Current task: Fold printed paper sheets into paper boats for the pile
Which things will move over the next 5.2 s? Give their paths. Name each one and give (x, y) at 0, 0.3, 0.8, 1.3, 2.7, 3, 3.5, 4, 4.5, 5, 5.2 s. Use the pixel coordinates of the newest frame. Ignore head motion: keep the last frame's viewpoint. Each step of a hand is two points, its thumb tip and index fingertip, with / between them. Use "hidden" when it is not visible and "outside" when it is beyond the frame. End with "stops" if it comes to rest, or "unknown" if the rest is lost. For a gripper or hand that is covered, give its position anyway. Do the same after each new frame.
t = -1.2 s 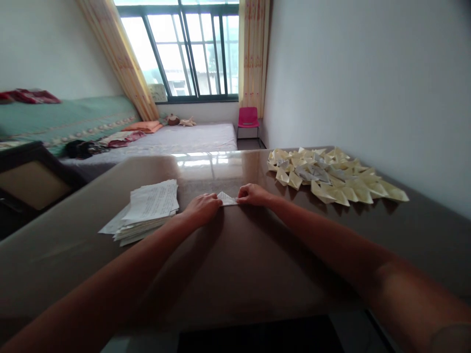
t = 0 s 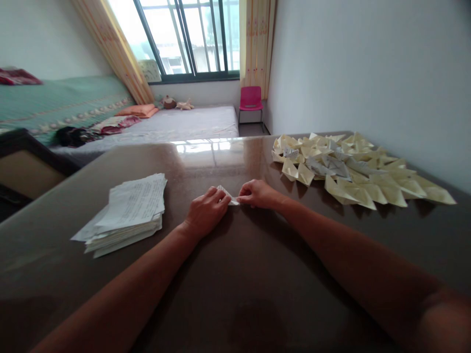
folded white printed paper: (228, 197) (232, 202) (232, 201) (233, 203) (216, 208) (215, 213) (209, 207) (210, 206) stops
left hand: (228, 202)/(228, 202) (230, 205)/(233, 204) (230, 207)/(232, 206) (231, 207)/(233, 206) (228, 205)/(219, 199) (226, 207)/(216, 201) (226, 200)/(221, 201) (225, 199)/(221, 195) (226, 196)/(223, 192) stops
right hand: (238, 201)/(242, 202) (239, 202)/(240, 202) (240, 203)/(237, 201) (243, 205)/(235, 205) (234, 203)/(234, 201) (234, 202)/(233, 202) (232, 200)/(229, 198) (230, 197)/(229, 196) (229, 198)/(228, 195) (230, 195)/(228, 192) (230, 194)/(228, 191)

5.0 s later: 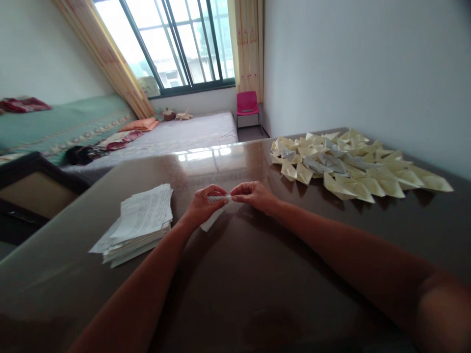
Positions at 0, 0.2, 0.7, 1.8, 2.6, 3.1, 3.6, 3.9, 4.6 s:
folded white printed paper: (216, 210) (216, 208) (217, 214) (237, 206) (230, 200) (239, 208) (237, 206) (239, 208) (240, 209)
left hand: (229, 200)/(225, 195) (229, 199)/(225, 194) (230, 201)/(228, 203) (239, 211)/(236, 205) (219, 198)/(215, 193) (237, 210)/(241, 203) (239, 211)/(241, 204) (237, 212)/(238, 213) (239, 213)/(240, 213)
right hand: (232, 199)/(231, 196) (233, 198)/(230, 196) (234, 201)/(233, 203) (240, 200)/(247, 210) (240, 202)/(238, 193) (244, 195)/(241, 198) (248, 211)/(246, 209) (247, 198)/(249, 203) (246, 210)/(243, 210)

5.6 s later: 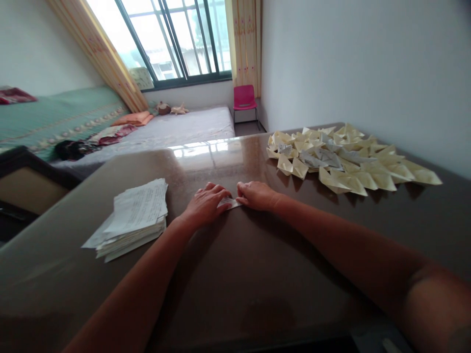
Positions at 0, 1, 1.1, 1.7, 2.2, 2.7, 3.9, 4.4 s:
folded white printed paper: (230, 203) (219, 206) (219, 206) (221, 207) (234, 199) (235, 200) (228, 198) (229, 202)
left hand: (231, 205)/(232, 198) (231, 200)/(225, 200) (229, 198)/(223, 198) (226, 196)/(223, 192) (234, 208)/(235, 208) (228, 209)/(227, 211) (227, 198)/(226, 186) (230, 200)/(230, 187)
right hand: (238, 200)/(240, 196) (235, 196)/(234, 192) (235, 192)/(234, 190) (236, 197)/(238, 199) (240, 195)/(247, 197) (240, 197)/(256, 200) (228, 205)/(231, 199) (231, 207)/(231, 202)

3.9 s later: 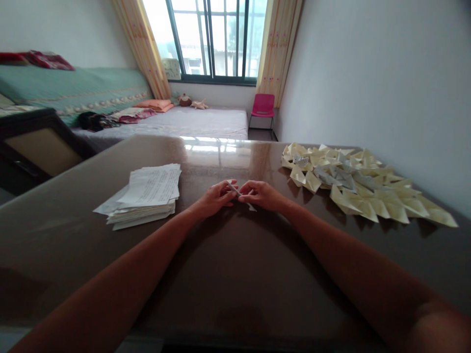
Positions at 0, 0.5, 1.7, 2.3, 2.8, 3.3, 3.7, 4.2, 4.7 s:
folded white printed paper: (239, 194) (240, 198) (242, 197) (247, 204) (244, 206) stops
left hand: (240, 194)/(238, 183) (242, 196)/(242, 185) (238, 196)/(241, 180) (239, 198)/(246, 181) (234, 200)/(241, 190) (235, 209)/(239, 209) (234, 207)/(235, 207) (229, 206)/(231, 203) (235, 203)/(234, 201)
right hand: (239, 201)/(241, 196) (241, 204)/(241, 199) (243, 196)/(243, 195) (243, 196)/(243, 191) (249, 199)/(244, 193) (260, 205)/(248, 206) (260, 206)/(249, 207) (250, 202)/(245, 201) (244, 198)/(237, 199)

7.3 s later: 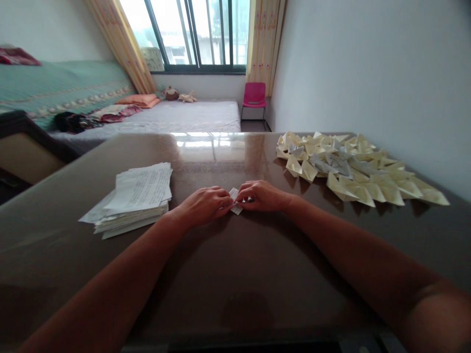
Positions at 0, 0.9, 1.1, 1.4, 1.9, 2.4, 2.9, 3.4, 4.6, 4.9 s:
folded white printed paper: (235, 201) (236, 202) (236, 202) (237, 202) (236, 204) (236, 201) (238, 207) (236, 214) (237, 196) (238, 194)
left hand: (233, 208)/(234, 207) (230, 196)/(230, 193) (230, 196)/(232, 191) (229, 200)/(238, 196) (226, 209)/(235, 199) (222, 209)/(224, 210) (230, 208)/(224, 210) (235, 207)/(237, 199) (229, 202)/(235, 202) (228, 195)/(231, 195)
right hand: (241, 207)/(237, 207) (240, 193)/(241, 189) (239, 193)/(242, 191) (238, 193)/(239, 191) (243, 201)/(237, 197) (243, 199)/(246, 198) (242, 203)/(246, 198) (244, 207)/(241, 206) (247, 203)/(246, 202) (250, 197)/(251, 201)

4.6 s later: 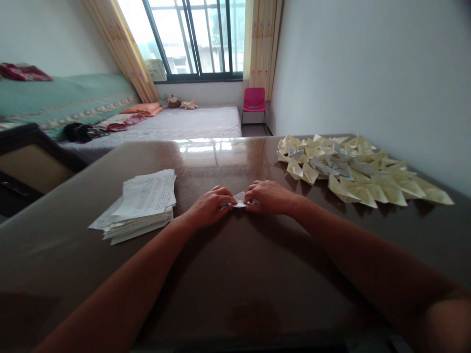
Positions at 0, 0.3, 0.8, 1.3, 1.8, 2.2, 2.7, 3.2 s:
left hand: (232, 206)/(238, 206) (231, 199)/(234, 199) (232, 203)/(234, 205) (234, 198)/(231, 200) (232, 196)/(232, 196) (232, 195)/(231, 192) (233, 196)/(238, 196) (232, 202)/(240, 199)
right hand: (249, 207)/(248, 206) (252, 200)/(253, 204) (256, 200)/(248, 200) (249, 198)/(249, 199) (248, 189)/(248, 191) (247, 190)/(248, 189) (247, 190)/(248, 191) (248, 198)/(240, 191)

